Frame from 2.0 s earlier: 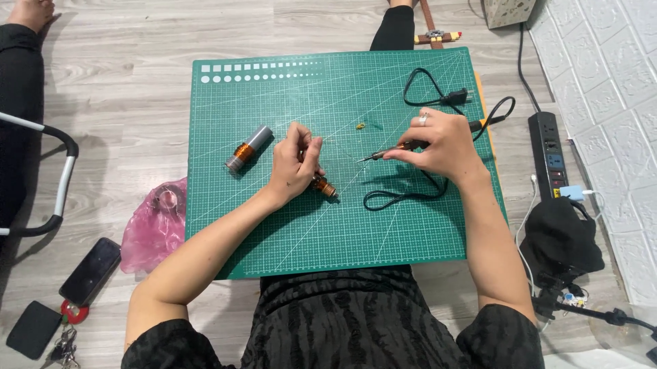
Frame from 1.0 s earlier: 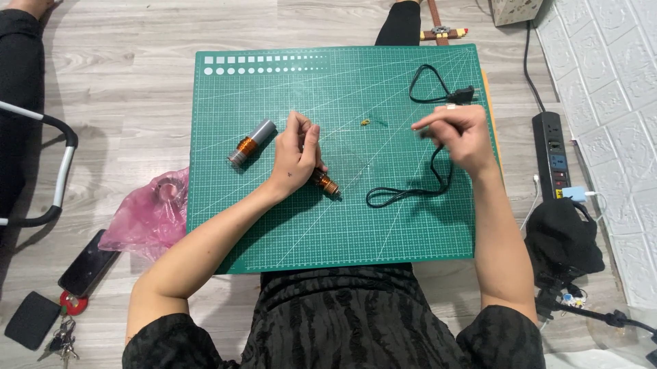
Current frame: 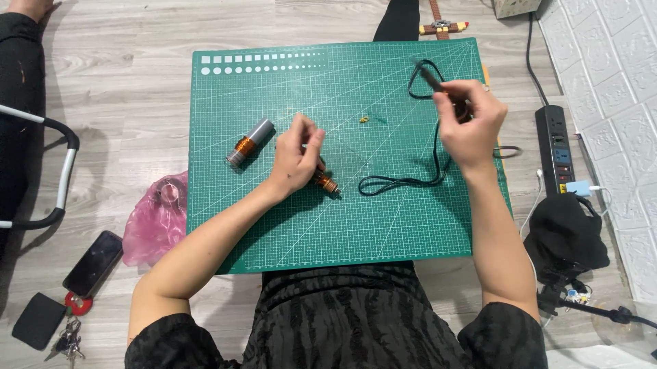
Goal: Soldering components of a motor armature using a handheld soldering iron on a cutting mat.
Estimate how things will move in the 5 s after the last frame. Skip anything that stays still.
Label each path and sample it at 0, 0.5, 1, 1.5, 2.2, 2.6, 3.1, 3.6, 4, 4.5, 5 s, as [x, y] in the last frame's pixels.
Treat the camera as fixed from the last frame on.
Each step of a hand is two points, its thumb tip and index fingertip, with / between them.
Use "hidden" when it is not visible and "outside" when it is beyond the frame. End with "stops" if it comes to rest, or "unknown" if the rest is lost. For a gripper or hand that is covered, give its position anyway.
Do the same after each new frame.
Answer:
black and orange soldering iron: [458, 106] [439, 130] [430, 136] stops
dark motor armature with copper windings: [317, 174] [314, 176] [309, 163] [308, 153] [302, 142] [311, 150] [296, 138] [283, 131] [326, 197] [305, 158] [312, 167]
left hand: [321, 130]/[320, 137] [340, 187]/[328, 165] [329, 169]/[322, 158] [329, 158]/[327, 142] [319, 139]/[318, 124] [326, 146]/[328, 132] [319, 136]/[312, 118] [309, 134]/[310, 119] [337, 216]/[347, 186] [333, 170]/[327, 158] [328, 180]/[330, 166]
right hand: [438, 90]/[439, 88] [421, 119]/[425, 110] [350, 161]/[341, 154] [354, 149]/[348, 148] [369, 150]/[350, 146] [345, 155]/[348, 138] [359, 148]/[341, 150] [358, 160]/[333, 166] [359, 140]/[352, 137] [365, 143]/[363, 147] [352, 158]/[347, 158]

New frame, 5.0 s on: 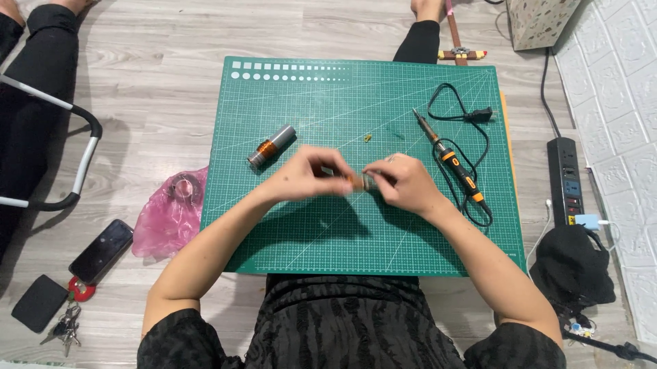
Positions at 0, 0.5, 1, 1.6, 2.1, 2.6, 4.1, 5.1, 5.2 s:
dark motor armature with copper windings: [337, 176] [334, 171] [338, 189] [329, 155] [346, 197] [329, 156] [335, 162] stops
left hand: [351, 189]/[354, 176] [355, 180]/[348, 167] [353, 200]/[355, 189] [348, 161]/[343, 150] [359, 214]/[363, 179] [350, 165]/[344, 148] [359, 170]/[357, 151] [354, 170]/[347, 155] [356, 173]/[350, 158]

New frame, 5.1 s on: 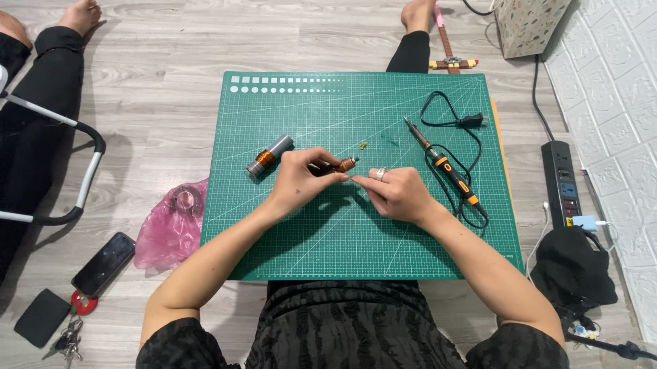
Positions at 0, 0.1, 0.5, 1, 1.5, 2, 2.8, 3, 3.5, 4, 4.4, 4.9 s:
dark motor armature with copper windings: [325, 169] [329, 171] [342, 203] [339, 191] [338, 185] [343, 197] [334, 176] [332, 164] [328, 188] [338, 234] [337, 220] [320, 167]
left hand: [348, 178]/[340, 164] [349, 181]/[343, 167] [355, 219]/[363, 177] [353, 200]/[352, 189] [360, 203]/[359, 186] [346, 213]/[351, 195] [341, 184]/[344, 166] [339, 173]/[342, 150] [340, 200]/[346, 174] [337, 247]/[352, 235] [340, 234]/[350, 200] [332, 175]/[328, 157]
right hand: [365, 179]/[359, 182] [365, 179]/[362, 184] [363, 183]/[370, 185] [357, 197]/[360, 196] [369, 185]/[361, 185] [364, 184]/[369, 183] [362, 181]/[352, 179] [362, 181]/[353, 163] [365, 183]/[364, 188] [362, 187]/[358, 181] [362, 176]/[356, 178] [356, 188]/[350, 186]

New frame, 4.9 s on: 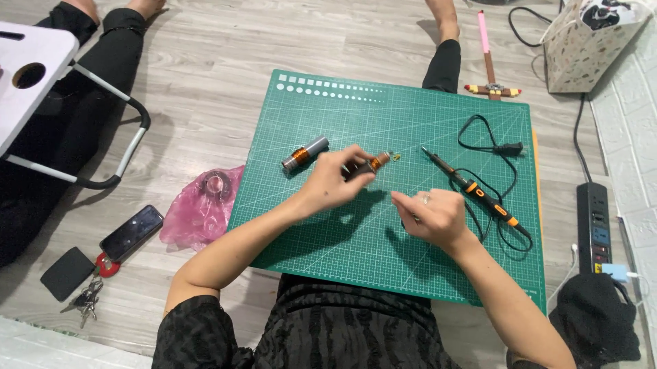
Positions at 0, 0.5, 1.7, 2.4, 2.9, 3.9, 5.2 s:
black and orange soldering iron: [470, 187] [470, 187] [470, 187] [465, 197] [449, 204] [433, 200] [419, 205]
dark motor armature with copper windings: [363, 169] [380, 202] [383, 211] [381, 185] [375, 193] [386, 211] [374, 178]
left hand: [374, 178]/[373, 161] [388, 212]/[394, 198] [389, 220]/[396, 202] [389, 192]/[393, 178] [383, 202]/[387, 189] [391, 221]/[400, 212] [383, 187]/[385, 172]
right hand: [398, 194]/[393, 191] [405, 189]/[402, 185] [402, 191]/[400, 189] [406, 189]/[398, 187] [396, 196]/[400, 197] [402, 186]/[406, 176] [396, 201]/[396, 201]

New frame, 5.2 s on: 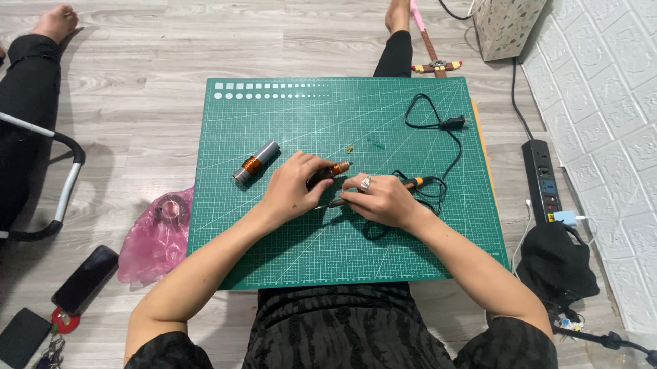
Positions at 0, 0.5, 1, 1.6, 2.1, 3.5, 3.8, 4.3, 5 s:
black and orange soldering iron: [372, 194] [369, 182] [379, 175] [369, 186] [377, 184] [388, 176] [395, 174] [404, 171] [415, 145]
dark motor armature with copper windings: [320, 175] [318, 167] [340, 200] [328, 183] [322, 169] [287, 138] [281, 134] [272, 128] [258, 116]
left hand: [331, 182]/[331, 167] [330, 171]/[331, 155] [349, 208]/[356, 199] [340, 192]/[344, 178] [331, 171]/[337, 160] [300, 135]/[293, 124] [292, 130]/[284, 119] [285, 123]/[274, 112] [264, 111]/[255, 101]
right hand: [345, 195]/[344, 195] [349, 188]/[345, 184] [360, 171]/[357, 162] [349, 186]/[345, 184] [357, 183]/[355, 178] [369, 168]/[357, 158] [375, 166]/[357, 152] [381, 162]/[366, 152] [400, 137]/[395, 123]

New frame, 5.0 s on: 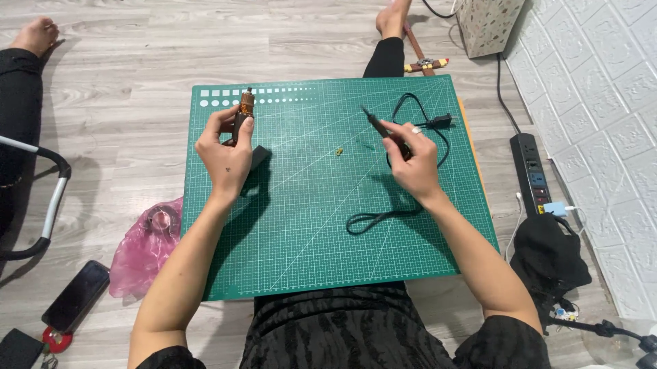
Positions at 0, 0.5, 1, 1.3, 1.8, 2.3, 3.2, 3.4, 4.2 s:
black and orange soldering iron: [399, 145] [399, 165] [380, 182] [400, 147] [398, 164] [393, 174] [405, 165] stops
dark motor armature with copper windings: [241, 122] [231, 114] [215, 120] [210, 118] [198, 118] [183, 115] [296, 164] [307, 174] [312, 180]
left hand: [248, 116]/[238, 107] [228, 110]/[223, 100] [203, 111]/[202, 106] [197, 108]/[196, 105] [182, 108]/[182, 106] [167, 109]/[168, 106] [309, 159]/[306, 151] [320, 174]/[315, 161] [326, 179]/[322, 169]
right hand: [385, 137]/[378, 124] [377, 158]/[366, 148] [359, 183]/[347, 177] [385, 138]/[379, 130] [374, 159]/[368, 153] [373, 179]/[366, 167] [342, 181]/[351, 182] [320, 215]/[334, 188] [338, 186]/[332, 180]

